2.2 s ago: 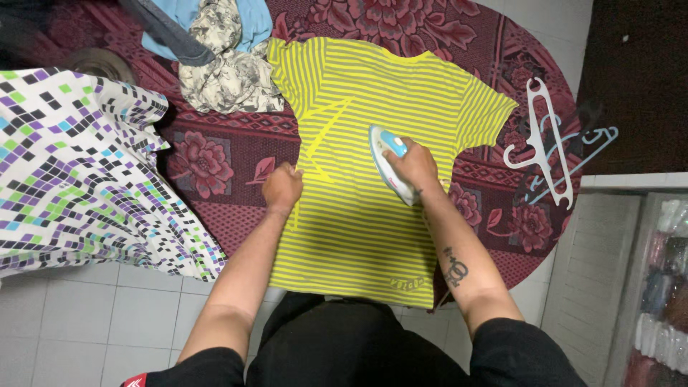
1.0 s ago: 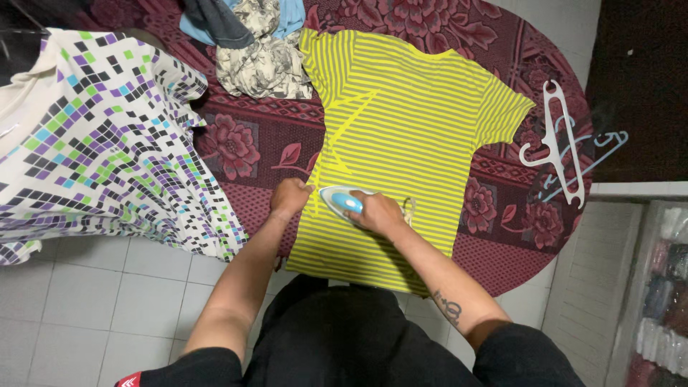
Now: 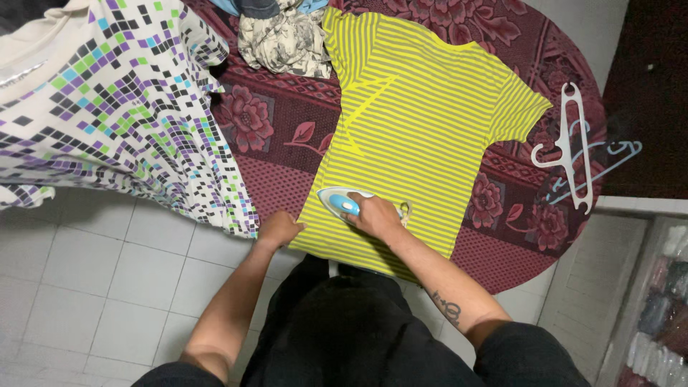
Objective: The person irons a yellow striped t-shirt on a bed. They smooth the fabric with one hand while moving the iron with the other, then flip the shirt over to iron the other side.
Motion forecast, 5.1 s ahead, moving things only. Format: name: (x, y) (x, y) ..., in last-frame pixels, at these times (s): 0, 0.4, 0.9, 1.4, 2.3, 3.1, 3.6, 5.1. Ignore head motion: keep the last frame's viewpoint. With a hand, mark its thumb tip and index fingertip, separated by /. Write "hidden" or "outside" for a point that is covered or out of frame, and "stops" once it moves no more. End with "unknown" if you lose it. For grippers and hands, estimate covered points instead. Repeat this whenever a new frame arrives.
blue and white iron: (347, 207) (342, 230) (369, 194) (347, 220) (388, 127) (419, 92) (413, 68) (402, 45)
yellow striped t-shirt: (405, 154) (403, 155) (403, 156) (404, 155) (416, 163) stops
left hand: (306, 225)/(295, 233) (298, 226)/(289, 230) (285, 226)/(280, 229) (283, 225)/(277, 227) (379, 100)/(388, 78) (378, 87)/(374, 53) (395, 75)/(395, 46) (380, 58)/(383, 32)
right hand: (343, 216)/(348, 195) (340, 241)/(341, 217) (364, 195)/(370, 179) (344, 223)/(347, 204) (390, 114)/(411, 105) (421, 77)/(439, 72) (415, 56)/(429, 50) (404, 27)/(421, 28)

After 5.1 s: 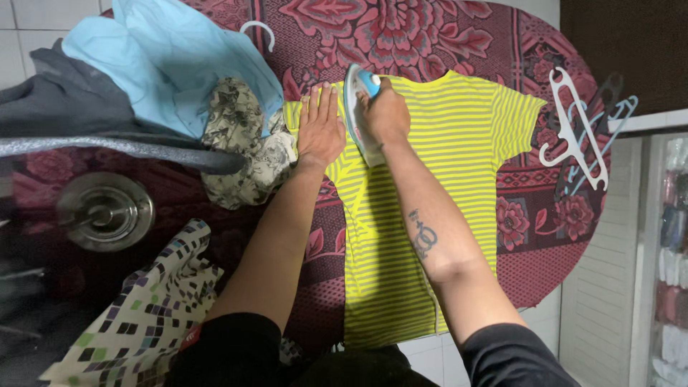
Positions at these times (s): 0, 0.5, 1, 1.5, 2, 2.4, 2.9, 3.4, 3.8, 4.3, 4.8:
blue and white iron: (364, 113) (370, 131) (392, 133) (418, 134) (397, 175) (387, 232) (428, 214) (421, 296) (412, 345) (428, 300) (401, 352)
yellow striped t-shirt: (418, 204) (418, 204) (418, 204) (418, 204) (418, 204) (418, 204) (418, 204) (423, 227) (432, 247) (439, 260) (452, 289)
left hand: (339, 122)/(332, 90) (339, 122)/(331, 90) (339, 122)/(333, 90) (339, 121)/(332, 90) (339, 124)/(332, 91) (336, 127)/(328, 95) (369, 277)/(346, 260) (343, 288)/(336, 291) (360, 338)/(348, 337) (338, 347)/(331, 350) (341, 357)/(329, 352)
right hand: (360, 94)/(380, 83) (368, 115)/(388, 105) (391, 118)/(412, 106) (417, 118)/(439, 110) (393, 170)/(407, 152) (385, 229)/(393, 205) (422, 209)/(432, 186) (417, 302)/(417, 277) (415, 356)/(411, 331) (419, 305)/(425, 280) (406, 362)/(401, 340)

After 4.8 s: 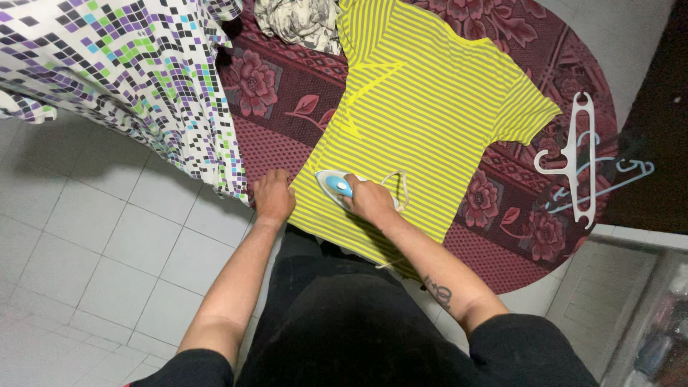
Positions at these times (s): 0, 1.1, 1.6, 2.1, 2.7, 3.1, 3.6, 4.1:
blue and white iron: (343, 191) (385, 46) (387, 17) (385, 20) (386, 21) (388, 13) (387, 12) (379, 18)
yellow striped t-shirt: (410, 144) (421, 105) (428, 85) (426, 95) (426, 92) stops
left hand: (291, 191)/(285, 179) (348, 24)/(340, 17) (351, 15)/(346, 2) (357, 21)/(348, 23) (343, 22)/(335, 17) outside outside (342, 38)/outside
right hand: (343, 199)/(348, 183) (380, 28)/(393, 35) (385, 4)/(399, 7) (382, 10)/(395, 9) (383, 8)/(395, 7) (385, 3)/(398, 2) (386, 3)/(400, 5) (377, 18)/(386, 12)

